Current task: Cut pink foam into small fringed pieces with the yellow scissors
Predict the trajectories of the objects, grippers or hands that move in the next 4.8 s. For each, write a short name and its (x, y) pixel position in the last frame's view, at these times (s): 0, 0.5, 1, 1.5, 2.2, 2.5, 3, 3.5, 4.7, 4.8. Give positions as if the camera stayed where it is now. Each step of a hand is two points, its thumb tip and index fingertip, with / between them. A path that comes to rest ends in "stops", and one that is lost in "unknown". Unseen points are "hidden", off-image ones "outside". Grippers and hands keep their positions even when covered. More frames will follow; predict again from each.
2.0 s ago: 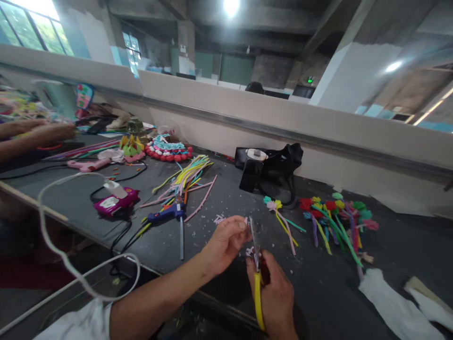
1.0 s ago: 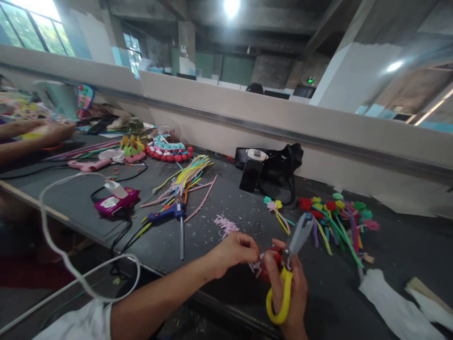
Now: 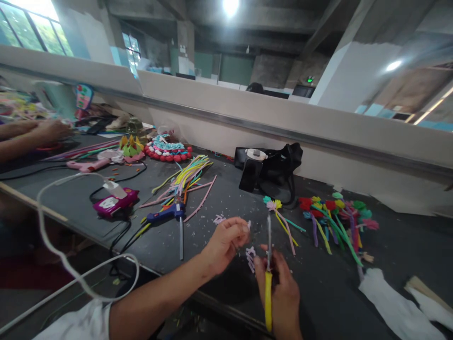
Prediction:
yellow and red handled scissors: (268, 271) (254, 271) (254, 271) (255, 272) (254, 272) (255, 272) (285, 267) (298, 266) (291, 269) (280, 273)
small pink fuzzy piece: (249, 225) (245, 223) (245, 223) (244, 221) (244, 221) (244, 221) (262, 255) (258, 239) (264, 250) (257, 234)
left hand: (250, 231)/(248, 233) (248, 228)/(245, 230) (247, 228)/(244, 229) (246, 227)/(243, 227) (246, 227)/(244, 228) (245, 226)/(242, 228) (259, 260)/(259, 263) (255, 246)/(255, 248) (261, 253)/(261, 255) (257, 241)/(255, 242)
right hand: (257, 260)/(263, 249) (250, 264)/(256, 251) (250, 265)/(255, 253) (249, 263)/(251, 255) (249, 264)/(250, 256) (249, 264)/(250, 257) (268, 254)/(271, 246) (280, 252)/(286, 245) (273, 256)/(278, 247) (267, 258)/(271, 248)

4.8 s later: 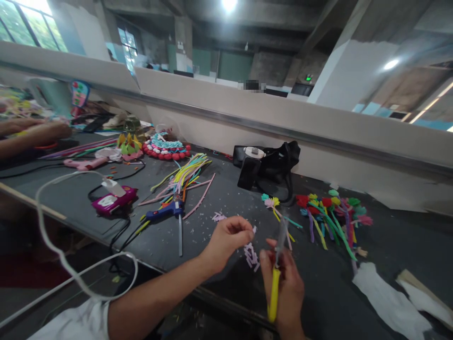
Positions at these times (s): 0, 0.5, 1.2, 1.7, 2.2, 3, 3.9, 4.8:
yellow and red handled scissors: (277, 267) (253, 268) (253, 269) (267, 268) (281, 262) (280, 266) (255, 265) (267, 259)
small pink fuzzy piece: (254, 230) (243, 219) (243, 218) (250, 227) (254, 235) (259, 246) (243, 220) (241, 215)
left hand: (254, 237)/(253, 237) (245, 225)/(243, 225) (245, 225)/(242, 224) (249, 235)/(249, 235) (255, 259)/(257, 259) (256, 250)/(255, 251) (245, 223)/(243, 226) (240, 219)/(240, 223)
right hand: (264, 253)/(268, 244) (248, 259)/(253, 247) (246, 261)/(248, 252) (255, 256)/(257, 248) (265, 251)/(271, 241) (264, 253)/(269, 243) (254, 260)/(256, 248) (257, 252)/(259, 247)

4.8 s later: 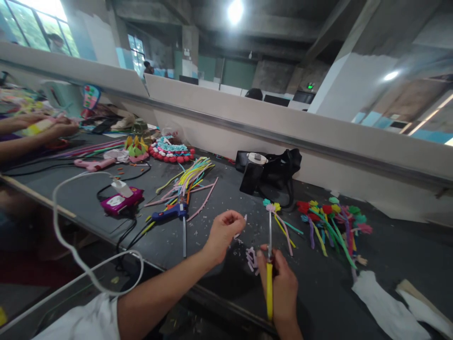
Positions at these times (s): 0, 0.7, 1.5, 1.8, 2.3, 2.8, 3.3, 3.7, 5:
yellow and red handled scissors: (270, 263) (282, 261) (276, 267) (265, 268) (264, 271) (263, 270) (271, 269) (288, 266) (261, 268)
small pink fuzzy piece: hidden hidden (258, 227) (253, 218) (256, 222) (256, 222) (256, 225) hidden (254, 221)
left hand: (245, 222)/(245, 226) (243, 234)/(245, 236) (257, 231)/(259, 234) (254, 223)/(253, 224) (258, 227)/(257, 228) (257, 227)/(256, 228) (256, 231)/(255, 234) (261, 265)/(262, 265) (254, 226)/(253, 228)
right hand: (260, 255)/(261, 251) (273, 251)/(272, 246) (269, 257)/(272, 248) (261, 261)/(265, 250) (261, 265)/(264, 253) (261, 266)/(263, 254) (264, 260)/(265, 254) (271, 256)/(277, 247) (257, 261)/(263, 251)

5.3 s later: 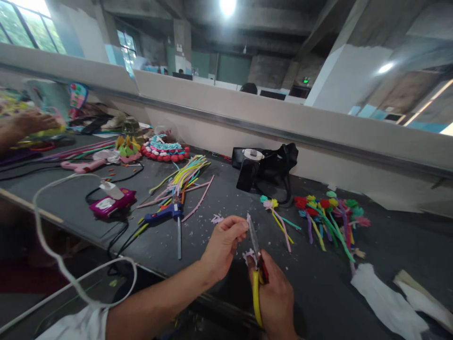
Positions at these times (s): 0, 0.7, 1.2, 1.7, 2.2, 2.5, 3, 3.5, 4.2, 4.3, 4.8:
yellow and red handled scissors: (257, 268) (255, 269) (274, 267) (287, 262) (288, 263) (287, 266) (258, 271) (258, 271) (263, 270) (271, 270) (287, 265)
small pink fuzzy piece: (248, 219) (248, 219) (257, 235) (258, 242) (260, 251) (261, 255) (249, 221) (247, 222) (247, 222) (252, 230) (257, 244)
left hand: (249, 225)/(248, 227) (249, 226)/(247, 228) (254, 240)/(254, 243) (258, 262)/(259, 265) (262, 263)/(261, 267) (262, 262)/(261, 264) (249, 226)/(247, 227) (249, 226)/(247, 228) (249, 227)/(246, 230) (252, 234)/(250, 237) (260, 265)/(261, 267)
right hand: (253, 261)/(258, 251) (253, 263)/(254, 256) (261, 255)/(264, 248) (271, 250)/(277, 244) (270, 253)/(275, 245) (269, 256)/(273, 247) (254, 263)/(260, 251) (255, 264)/(258, 252) (255, 260)/(256, 256) (257, 259)/(260, 251) (269, 253)/(276, 245)

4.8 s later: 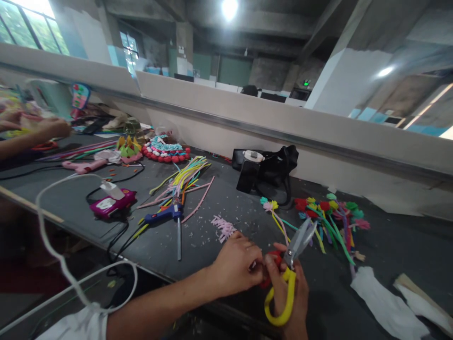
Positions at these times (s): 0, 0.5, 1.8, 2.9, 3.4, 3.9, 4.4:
yellow and red handled scissors: (287, 267) (290, 269) (255, 273) (275, 273) (291, 267) (290, 269) (254, 275)
small pink fuzzy piece: (257, 246) (262, 260) (248, 221) (256, 235) (265, 258) (263, 255) (246, 221)
left hand: (260, 267)/(261, 269) (264, 265)/(264, 268) (249, 226)/(247, 229) (252, 238)/(252, 242) (261, 264)/(262, 267) (260, 259)/(261, 260) (248, 226)/(246, 230)
right hand: (269, 255)/(276, 247) (270, 256)/(278, 250) (253, 266)/(258, 256) (261, 260)/(265, 251) (272, 255)/(279, 247) (273, 257)/(277, 248) (248, 266)/(252, 256)

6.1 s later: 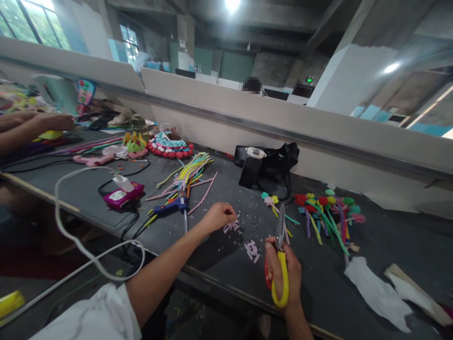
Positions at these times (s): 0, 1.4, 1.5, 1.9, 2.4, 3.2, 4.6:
yellow and red handled scissors: hidden (288, 254) (287, 253) (280, 248) (253, 249) (257, 254) (258, 259)
small pink fuzzy piece: hidden (252, 224) (250, 222) (242, 213) (242, 200) (249, 207) (249, 211)
left hand: (236, 218)/(235, 219) (249, 227)/(249, 229) (248, 226)/(247, 227) (242, 216)/(241, 218) (243, 204)/(240, 207) (249, 212)/(248, 216) (251, 214)/(249, 218)

